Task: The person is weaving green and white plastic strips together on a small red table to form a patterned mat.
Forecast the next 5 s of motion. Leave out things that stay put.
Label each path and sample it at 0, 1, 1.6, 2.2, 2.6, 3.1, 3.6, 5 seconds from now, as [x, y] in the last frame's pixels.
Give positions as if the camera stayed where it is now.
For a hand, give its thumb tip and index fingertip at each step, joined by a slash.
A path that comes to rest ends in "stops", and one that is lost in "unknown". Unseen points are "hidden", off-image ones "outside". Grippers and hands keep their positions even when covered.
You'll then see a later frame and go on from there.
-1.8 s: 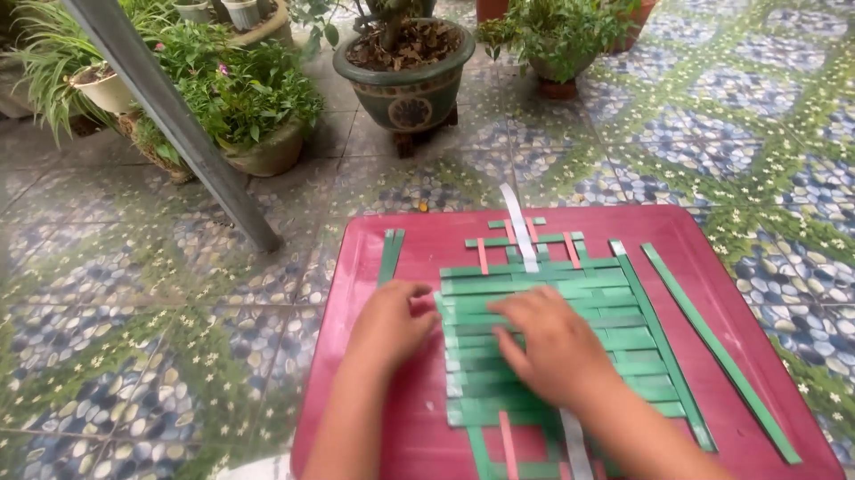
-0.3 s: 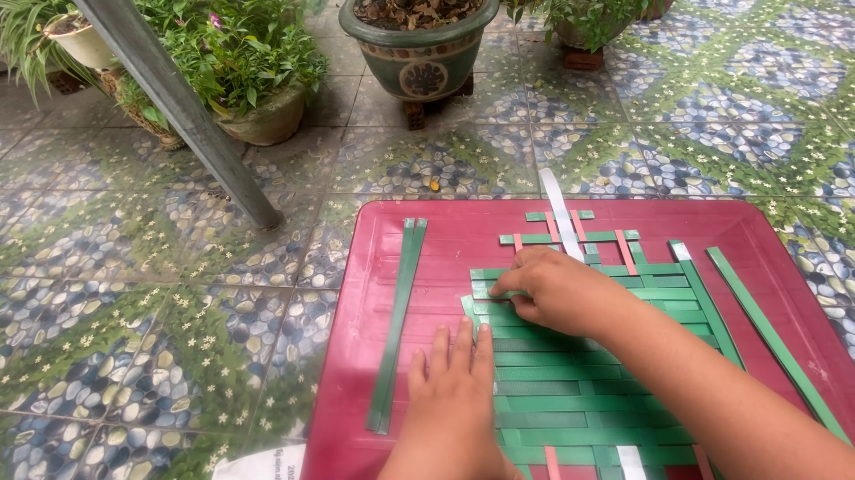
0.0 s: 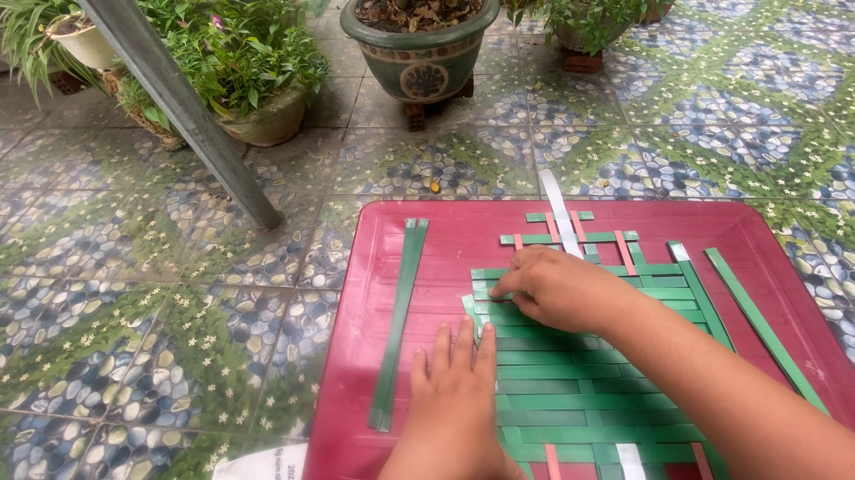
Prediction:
left hand: outside/[486, 326] outside/[495, 320] [546, 464]/[492, 307] [550, 460]/[493, 310] [552, 458]/[494, 314] [546, 462]/[490, 317] [544, 459]/[487, 315] [522, 452]/[480, 302]
right hand: [517, 297]/[495, 297] [512, 290]/[502, 284] [516, 289]/[509, 285] [519, 287]/[514, 293] [509, 289]/[500, 283] [494, 281]/[474, 280] [538, 289]/[472, 283] [490, 280]/[477, 282]

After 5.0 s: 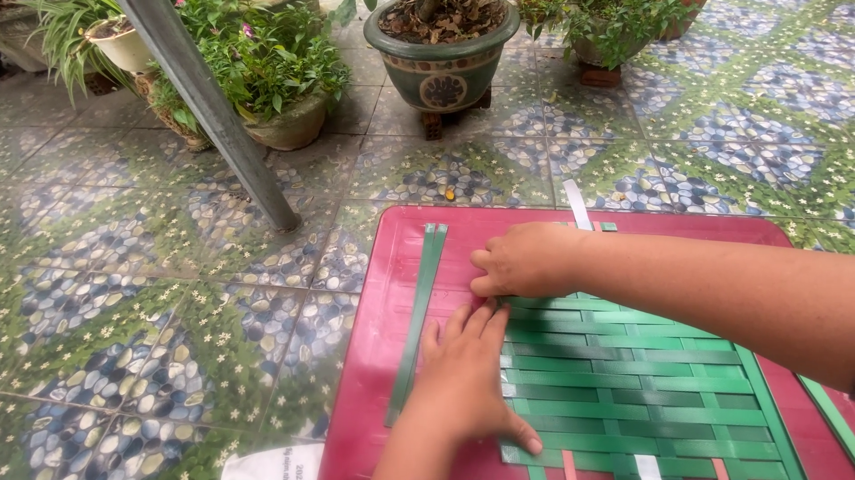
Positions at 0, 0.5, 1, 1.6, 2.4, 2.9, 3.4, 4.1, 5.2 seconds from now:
left hand: [542, 454]/[502, 305] [545, 442]/[502, 297] [552, 478]/[490, 317] outside/[503, 329] [537, 479]/[513, 326] outside/[520, 338] outside/[517, 334] outside/[514, 325] outside/[513, 327]
right hand: [510, 284]/[497, 286] [511, 283]/[500, 286] [543, 279]/[500, 274] [559, 276]/[518, 270] [542, 270]/[504, 272] [539, 271]/[502, 272] [538, 269]/[504, 272] [546, 268]/[503, 271] [551, 267]/[488, 279]

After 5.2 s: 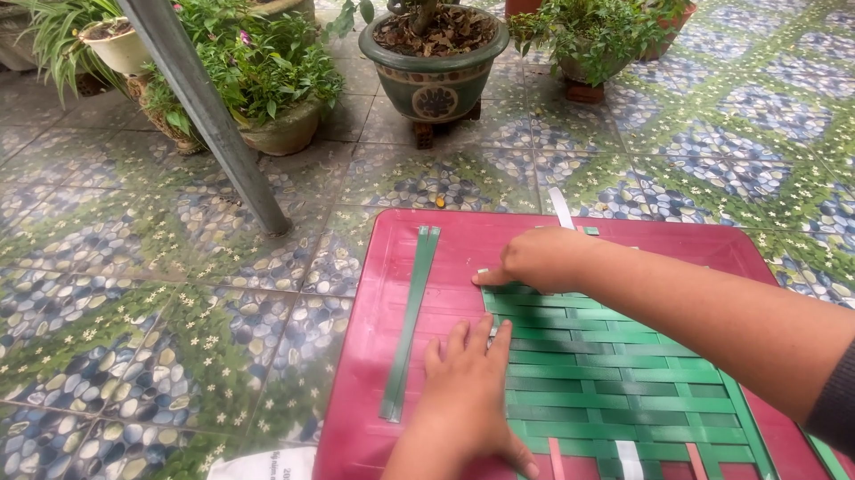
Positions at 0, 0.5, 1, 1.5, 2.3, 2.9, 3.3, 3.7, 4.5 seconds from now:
green plastic strip: [504, 365] [511, 367] [514, 369] [516, 368] [519, 372] [520, 372] [529, 374] [534, 373] [538, 377]
left hand: [536, 479]/[503, 323] [541, 472]/[507, 331] outside/[509, 328] [534, 479]/[510, 334] outside/[513, 333] [538, 479]/[513, 335] [554, 473]/[515, 335] [563, 472]/[516, 337] [565, 475]/[546, 346]
right hand: [539, 268]/[479, 279] [541, 268]/[492, 275] [537, 269]/[492, 274] [549, 277]/[499, 273] [553, 281]/[511, 273] [555, 282]/[522, 274] [559, 282]/[533, 279] [556, 285]/[532, 276] [567, 459]/[557, 428]

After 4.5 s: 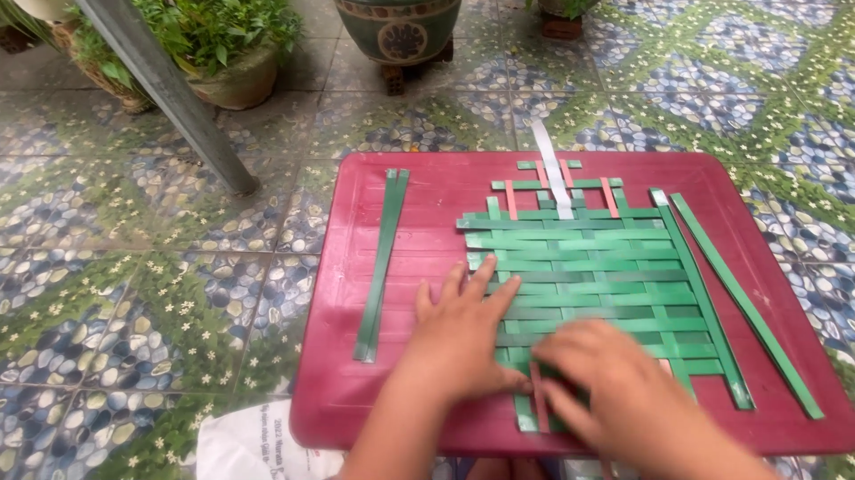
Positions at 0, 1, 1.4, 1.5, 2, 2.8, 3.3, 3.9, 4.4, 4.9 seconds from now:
woven green mat with pink and white strips: [581, 292] [594, 296] [595, 298] [595, 297] [599, 298] [600, 293] [590, 293] [606, 298] [610, 304] [610, 304]
left hand: [536, 391]/[518, 275] [541, 393]/[518, 282] [543, 399]/[520, 282] [544, 408]/[521, 283] [547, 396]/[524, 282] [503, 201]/[493, 200] [501, 197]/[491, 207] [525, 281]/[515, 250] [512, 437]/[532, 417] [516, 422]/[529, 403]
right hand: [538, 378]/[529, 351] [549, 432]/[541, 400] [550, 431]/[542, 403] [550, 431]/[542, 406] [549, 425]/[544, 406] [548, 442]/[549, 388] [539, 429]/[538, 388] [549, 424]/[548, 374] [558, 427]/[552, 384] [555, 428]/[547, 381]

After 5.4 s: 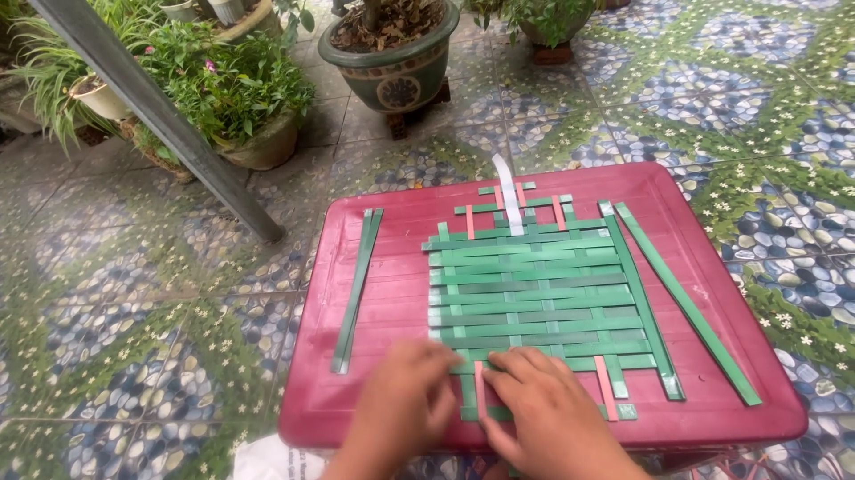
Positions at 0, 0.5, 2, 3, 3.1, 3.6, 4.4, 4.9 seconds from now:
left hand: [442, 380]/[458, 358] [447, 249]/[448, 225] [454, 250]/[466, 223] [461, 257]/[464, 223] stops
right hand: [484, 409]/[480, 369] [486, 410]/[479, 391] [485, 408]/[481, 389] [483, 428]/[473, 381] [480, 425]/[472, 380] [483, 422]/[471, 383] stops

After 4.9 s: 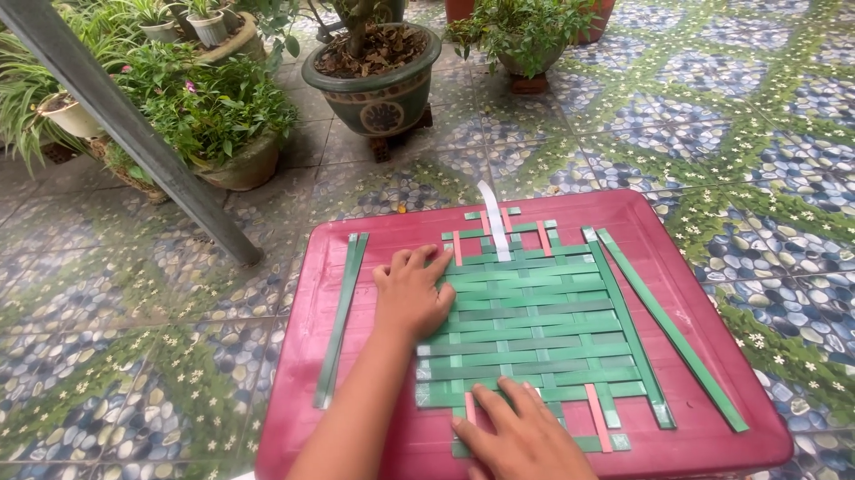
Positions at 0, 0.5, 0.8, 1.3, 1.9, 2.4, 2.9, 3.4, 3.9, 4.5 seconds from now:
right hand: [475, 458]/[463, 423] [471, 461]/[462, 422] [470, 467]/[459, 421] [471, 473]/[459, 424] [632, 439]/[619, 390] [615, 468]/[610, 416] [620, 467]/[611, 416] [499, 470]/[481, 428] [470, 449]/[463, 425] [461, 463]/[465, 422]

